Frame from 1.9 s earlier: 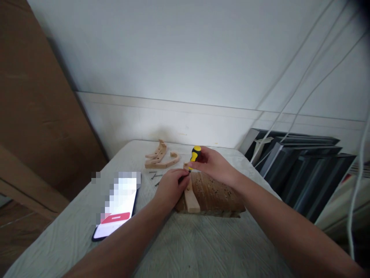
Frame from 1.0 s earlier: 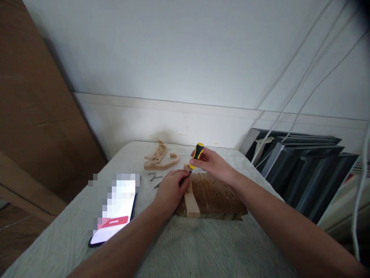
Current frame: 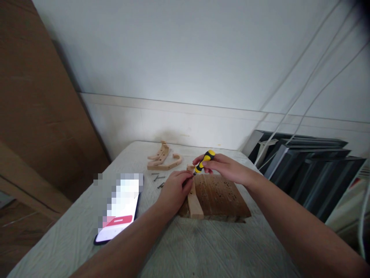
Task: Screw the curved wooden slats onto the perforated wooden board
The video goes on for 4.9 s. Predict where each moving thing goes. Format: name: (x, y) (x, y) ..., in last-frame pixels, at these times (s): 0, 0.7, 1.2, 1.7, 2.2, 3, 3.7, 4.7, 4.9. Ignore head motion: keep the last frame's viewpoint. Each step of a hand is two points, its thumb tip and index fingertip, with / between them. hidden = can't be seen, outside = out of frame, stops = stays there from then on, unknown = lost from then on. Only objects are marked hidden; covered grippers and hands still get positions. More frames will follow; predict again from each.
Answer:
yellow and black screwdriver: (204, 161) (200, 159) (199, 158) (202, 160) (201, 161) (201, 159) (194, 160) (201, 159) (201, 160)
right hand: (200, 164)/(196, 166) (194, 165)/(197, 164) (195, 165)/(193, 163) (193, 164)/(197, 165) (195, 168)/(194, 169) (192, 161)/(199, 164) (194, 164)/(194, 162) (192, 163)/(195, 162) (196, 162)/(194, 159)

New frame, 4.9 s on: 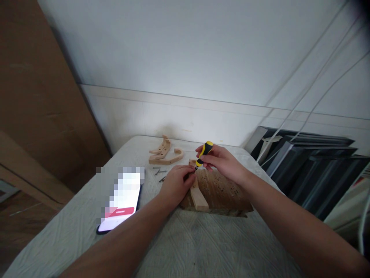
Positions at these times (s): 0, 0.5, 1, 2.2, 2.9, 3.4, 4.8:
right hand: (198, 156)/(196, 153) (200, 154)/(198, 155) (200, 157)/(196, 151) (198, 159)/(197, 157) (195, 155)/(197, 153) (198, 158)/(198, 153) (193, 161)/(201, 164)

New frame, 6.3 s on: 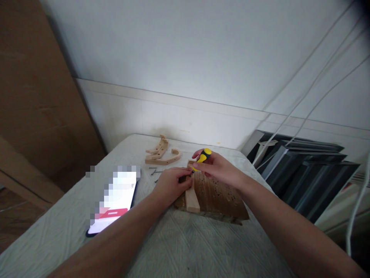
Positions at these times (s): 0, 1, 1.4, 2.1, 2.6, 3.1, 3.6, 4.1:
yellow and black screwdriver: (201, 160) (199, 155) (198, 158) (198, 157) (196, 159) (197, 157) (195, 156) (190, 155)
right hand: (192, 165)/(192, 161) (193, 160)/(194, 158) (197, 162)/(195, 161) (192, 162)/(193, 156) (188, 162)/(193, 162) (195, 161)/(192, 162) (193, 161)/(193, 158) (189, 162)/(185, 151)

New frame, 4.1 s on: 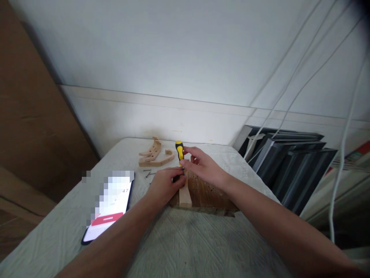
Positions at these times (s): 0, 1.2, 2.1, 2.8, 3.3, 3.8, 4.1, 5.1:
yellow and black screwdriver: (181, 154) (190, 156) (191, 157) (189, 155) (195, 156) (211, 147) (225, 156) (205, 180)
left hand: (185, 177)/(189, 177) (185, 177)/(190, 176) (186, 177)/(189, 173) (187, 178)/(188, 173) (186, 177)/(187, 172) (180, 168)/(185, 171) (165, 162)/(169, 162) (153, 177)/(158, 181)
right hand: (181, 161)/(177, 151) (186, 163)/(184, 162) (183, 162)/(188, 163) (184, 160)/(187, 156) (186, 152)/(193, 158) (199, 142)/(206, 149) (219, 150)/(219, 152) (200, 180)/(198, 176)

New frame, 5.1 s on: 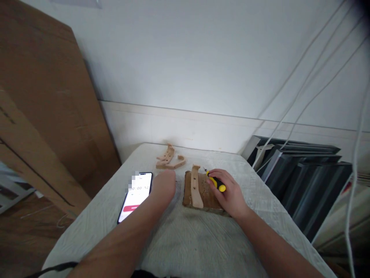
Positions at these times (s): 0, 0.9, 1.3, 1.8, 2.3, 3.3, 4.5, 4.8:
yellow and black screwdriver: (214, 181) (218, 178) (218, 178) (204, 153) (201, 162) (200, 164) stops
left hand: (169, 176)/(173, 181) (195, 182)/(198, 183) (196, 186)/(198, 184) (195, 186)/(197, 185) (197, 186)/(199, 186) (197, 188)/(198, 191) stops
right hand: (210, 181)/(208, 178) (213, 179)/(212, 175) (214, 178)/(216, 176) (198, 160)/(201, 155) (196, 167)/(199, 166) (196, 170)/(199, 169) (194, 173)/(192, 169) (192, 171)/(196, 171)

